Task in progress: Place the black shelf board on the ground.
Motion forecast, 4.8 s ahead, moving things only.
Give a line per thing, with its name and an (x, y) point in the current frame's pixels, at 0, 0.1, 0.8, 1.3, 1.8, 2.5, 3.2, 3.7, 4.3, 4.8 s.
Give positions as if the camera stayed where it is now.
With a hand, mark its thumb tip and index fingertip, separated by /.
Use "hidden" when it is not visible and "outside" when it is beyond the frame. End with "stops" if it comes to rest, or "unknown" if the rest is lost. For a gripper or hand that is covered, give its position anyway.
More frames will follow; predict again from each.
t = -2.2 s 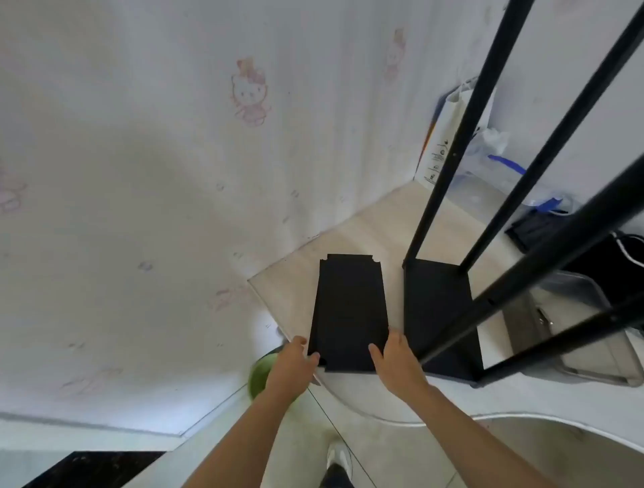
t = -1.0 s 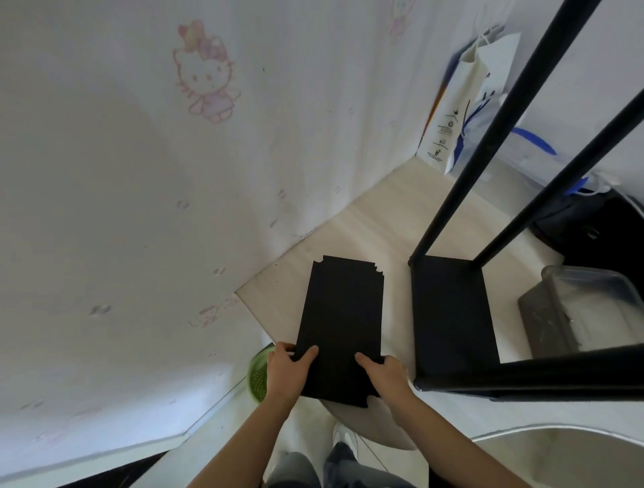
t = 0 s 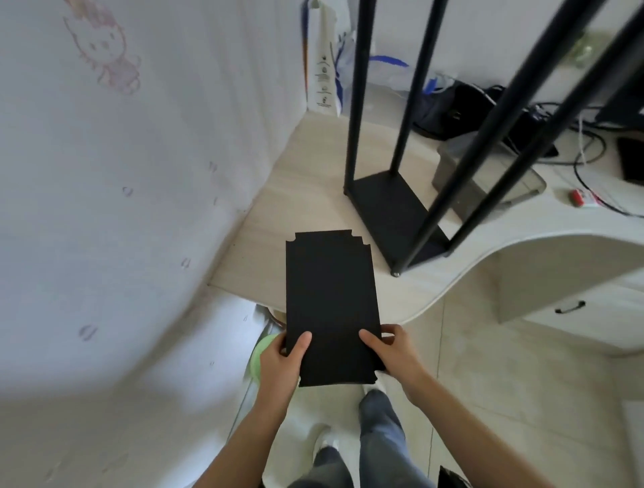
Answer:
stack of black shelf boards: (332, 306) (339, 319) (512, 441) outside outside outside outside stops
left hand: (304, 331)/(299, 330) (311, 347)/(308, 343) outside/(495, 475) outside outside outside outside/(500, 486) outside/(492, 483) outside outside
right hand: (360, 328)/(375, 328) (370, 348)/(384, 348) outside outside outside outside outside outside outside outside

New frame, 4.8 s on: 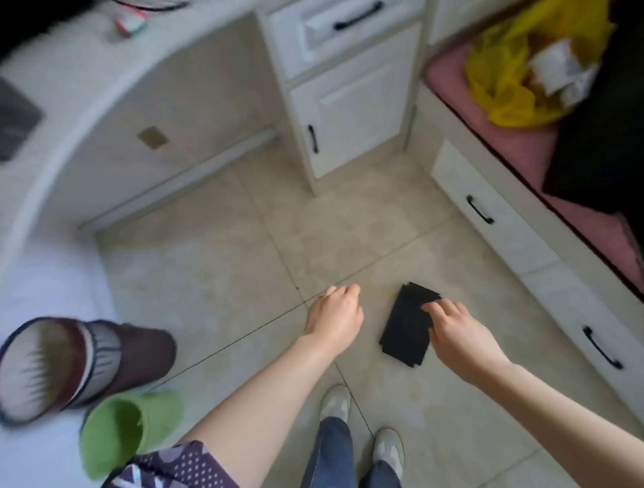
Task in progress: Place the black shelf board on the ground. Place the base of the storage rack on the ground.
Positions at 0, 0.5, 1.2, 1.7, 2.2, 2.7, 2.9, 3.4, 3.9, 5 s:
left hand: (356, 303)/(355, 294) (102, 379)/(106, 354) outside outside unknown
right hand: (434, 322)/(427, 300) (227, 337)/(223, 304) outside outside outside outside outside unknown

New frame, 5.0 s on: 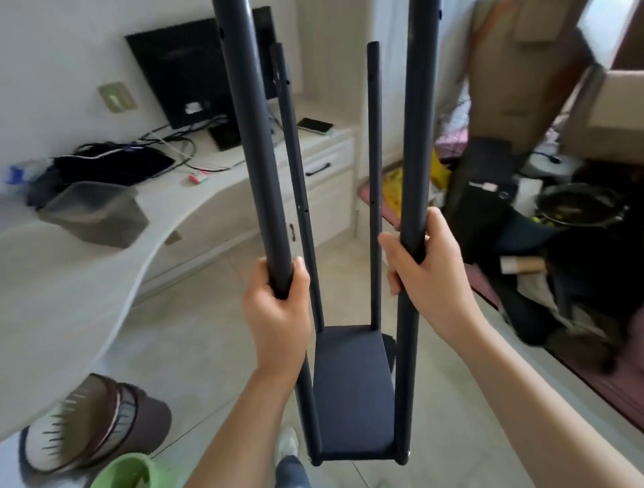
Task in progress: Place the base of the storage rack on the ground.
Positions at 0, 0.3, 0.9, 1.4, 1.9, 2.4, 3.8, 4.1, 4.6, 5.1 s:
black rack base with four posts: (355, 390) (400, 433) (441, 465) (451, 455) (453, 436) (457, 438) (451, 440) stops
left hand: (298, 258)/(292, 284) (426, 307)/(411, 327) (512, 360)/(512, 358) (509, 401)/(515, 393) (494, 406)/(490, 402) (482, 414)/(487, 413) (469, 445)/(480, 439) (438, 422)/(441, 412) (291, 374)/(296, 365) (192, 342)/(195, 333)
right hand: (384, 234)/(405, 237) (527, 277)/(547, 260) (590, 399)/(599, 400) (587, 439)/(598, 431) (563, 449)/(570, 438) (548, 457)/(556, 443) outside outside/(530, 487) (382, 387)/(382, 379) (265, 320)/(266, 315)

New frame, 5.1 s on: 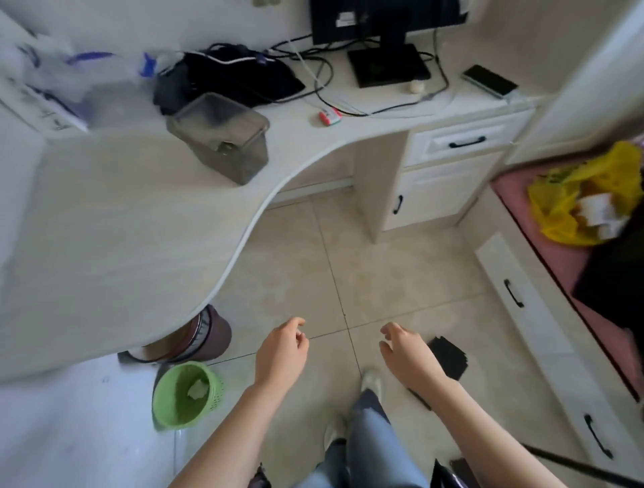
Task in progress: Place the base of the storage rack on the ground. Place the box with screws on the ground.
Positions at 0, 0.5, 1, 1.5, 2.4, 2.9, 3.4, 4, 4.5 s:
translucent gray box of screws: (221, 136) (221, 136) (221, 136) (228, 140) (256, 149) (324, 183) (368, 227) (398, 320) (510, 433)
left hand: (299, 334)/(302, 321) (253, 239)/(254, 231) (200, 143)/(200, 138) (184, 111)/(179, 101) (209, 119)/(204, 113) (274, 168)/(266, 160) (315, 212)/(312, 196) (348, 281)/(350, 265) (468, 368)/(480, 356)
right hand: (385, 339)/(383, 328) (320, 229)/(317, 227) (272, 157)/(271, 156) (250, 139)/(247, 146) (290, 142)/(295, 140) (374, 164)/(373, 163) (424, 221)/(424, 219) (464, 351)/(468, 352) outside

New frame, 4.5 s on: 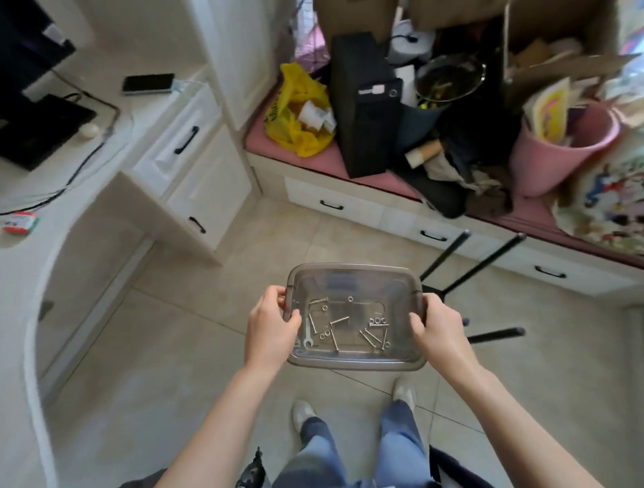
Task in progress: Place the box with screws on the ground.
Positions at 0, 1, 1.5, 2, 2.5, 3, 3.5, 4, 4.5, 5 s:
translucent gray box of screws: (354, 316) (564, 321) (635, 363) (631, 374) (543, 360) (502, 364) (489, 360) (491, 362) (493, 354) (496, 354)
left hand: (294, 312)/(289, 297) (508, 293)/(512, 280) (582, 326)/(576, 316) (589, 358)/(588, 333) (518, 352)/(515, 335) (486, 360)/(480, 353) (473, 367)/(468, 362) (475, 352)/(469, 345) stops
right hand: (415, 314)/(415, 308) outside outside outside (584, 368)/(584, 361) (534, 369)/(535, 353) (513, 352)/(514, 339) (509, 368)/(530, 367) (505, 363)/(525, 357) (512, 368)/(528, 360)

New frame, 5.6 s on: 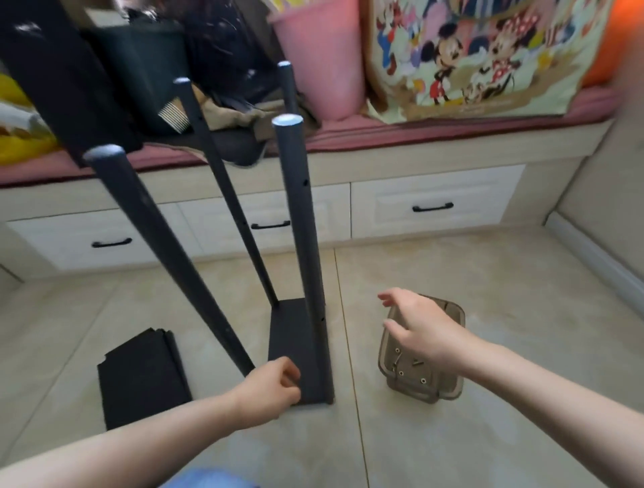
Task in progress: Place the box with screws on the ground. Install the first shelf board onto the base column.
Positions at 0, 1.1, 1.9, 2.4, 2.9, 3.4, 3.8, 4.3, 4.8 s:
black rack base with four posts: (299, 350) (291, 349) (260, 370) (272, 365) (279, 368) (274, 369) (274, 363) stops
left hand: (296, 389)/(298, 379) (231, 323)/(226, 331) (189, 294)/(188, 292) (190, 339)/(193, 304) (215, 330)/(210, 312) (167, 308)/(161, 294) (162, 312)/(155, 295) (130, 320)/(136, 308) (75, 418)/(80, 415)
right hand: (381, 317)/(377, 291) (294, 313)/(291, 301) (190, 325)/(200, 331) (333, 263)/(343, 275) (366, 237)/(368, 224) (347, 256)/(352, 245) (339, 266)/(343, 252) (323, 310)/(336, 318) (219, 392)/(229, 392)

